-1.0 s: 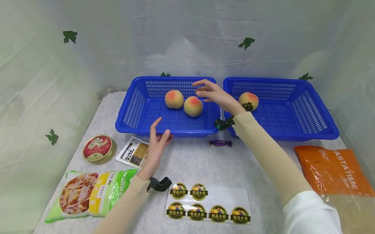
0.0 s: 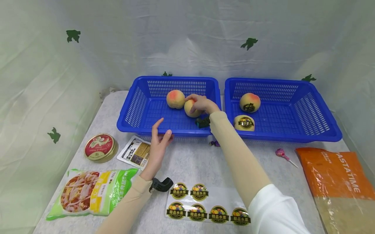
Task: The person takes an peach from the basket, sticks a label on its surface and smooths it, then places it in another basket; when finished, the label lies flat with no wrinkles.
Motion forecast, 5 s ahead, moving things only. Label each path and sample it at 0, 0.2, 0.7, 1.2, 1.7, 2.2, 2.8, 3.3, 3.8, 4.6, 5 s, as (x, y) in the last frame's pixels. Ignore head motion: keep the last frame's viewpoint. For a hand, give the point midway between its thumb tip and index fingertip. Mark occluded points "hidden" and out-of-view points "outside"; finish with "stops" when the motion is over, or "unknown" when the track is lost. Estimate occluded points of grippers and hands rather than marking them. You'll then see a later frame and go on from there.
yellow-pink peach: (193, 107) (191, 104) (192, 97) (213, 125) (221, 157) (219, 163) stops
black and gold fruit label: (199, 192) (199, 192) (199, 192) (199, 192) (199, 192) (199, 192) (199, 192) (199, 192) (199, 195) (221, 163) (221, 163)
left hand: (161, 125) (161, 125) (161, 125) (161, 125) (161, 125) (161, 125) (180, 175) (184, 206) (184, 208) (196, 169) (211, 163)
right hand: (182, 106) (182, 101) (188, 90) (210, 120) (216, 153) (214, 161) (214, 164) (197, 199) (197, 199) (218, 160) (216, 159)

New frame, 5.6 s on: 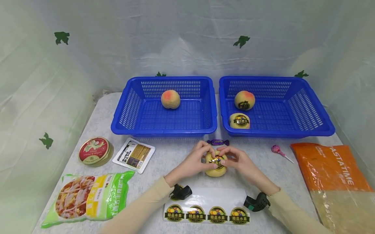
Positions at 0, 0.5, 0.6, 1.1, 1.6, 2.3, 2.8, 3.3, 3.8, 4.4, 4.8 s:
right hand: (214, 158) (216, 155) (216, 155) (214, 158) (218, 158) (217, 155) (218, 154) (212, 158) (216, 154) (256, 139) (267, 133)

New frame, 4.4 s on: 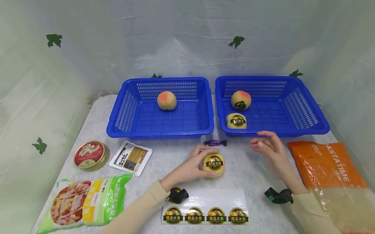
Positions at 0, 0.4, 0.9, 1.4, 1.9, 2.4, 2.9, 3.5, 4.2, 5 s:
yellow-pink peach: (213, 165) (214, 166) (241, 128) (256, 103) (259, 114) (256, 122) stops
black and gold fruit label: (214, 163) (216, 164) (240, 124) (258, 97) (263, 110) (259, 120) stops
left hand: (212, 162) (215, 163) (239, 125) (256, 98) (261, 112) (256, 116) (231, 100) (154, 132) (150, 133) (149, 130)
right hand: (253, 138) (264, 132) (261, 130) (261, 130) (261, 130) (261, 130) (261, 130) (253, 130) (191, 96) (159, 96)

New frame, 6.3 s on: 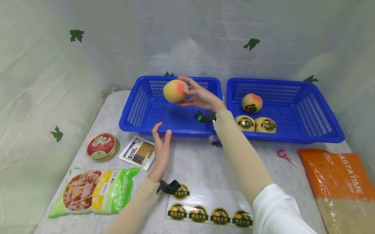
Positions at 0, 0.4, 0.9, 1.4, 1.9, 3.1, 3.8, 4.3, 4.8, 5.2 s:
yellow-pink peach: (175, 91) (192, 97) (215, 127) (219, 159) (218, 164) stops
black and gold fruit label: (182, 192) (182, 192) (182, 192) (182, 192) (182, 192) (181, 194) (189, 189) (220, 162) stops
left hand: (160, 127) (160, 127) (160, 127) (160, 127) (159, 127) (175, 212) (176, 211) (191, 180) (211, 163) (213, 163)
right hand: (176, 84) (190, 89) (211, 122) (213, 156) (214, 163) (180, 198) (185, 185) (216, 156) stops

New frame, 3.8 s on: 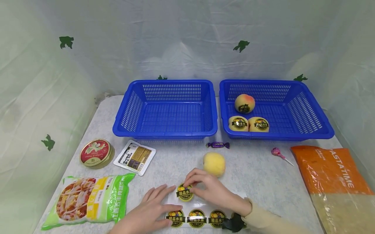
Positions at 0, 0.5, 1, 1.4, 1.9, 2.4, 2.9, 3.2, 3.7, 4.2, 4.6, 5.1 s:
black and gold fruit label: (185, 192) (216, 163) stops
left hand: (173, 215) (187, 182) (206, 164) (208, 164) (208, 158) (208, 155) (208, 161) (209, 163) (210, 164) (208, 158) (208, 154) (207, 154)
right hand: (181, 188) (212, 157) (211, 158) (210, 159) (212, 156) (213, 158) (212, 160) (212, 162) (214, 160) (215, 157) (214, 156) (212, 155)

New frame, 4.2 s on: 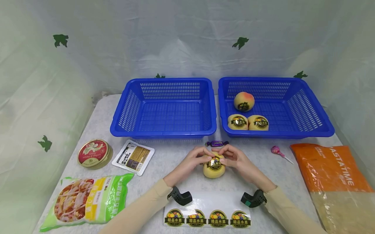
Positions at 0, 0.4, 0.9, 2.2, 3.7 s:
yellow-pink peach: (214, 165) (213, 165) (213, 166) (213, 167) (240, 100)
black and gold fruit label: (214, 163) (214, 163) (215, 163) (214, 164) (241, 94)
left hand: (207, 158) (207, 154) (206, 153) (212, 165) (239, 96)
right hand: (214, 156) (213, 155) (211, 155) (243, 144) (270, 132)

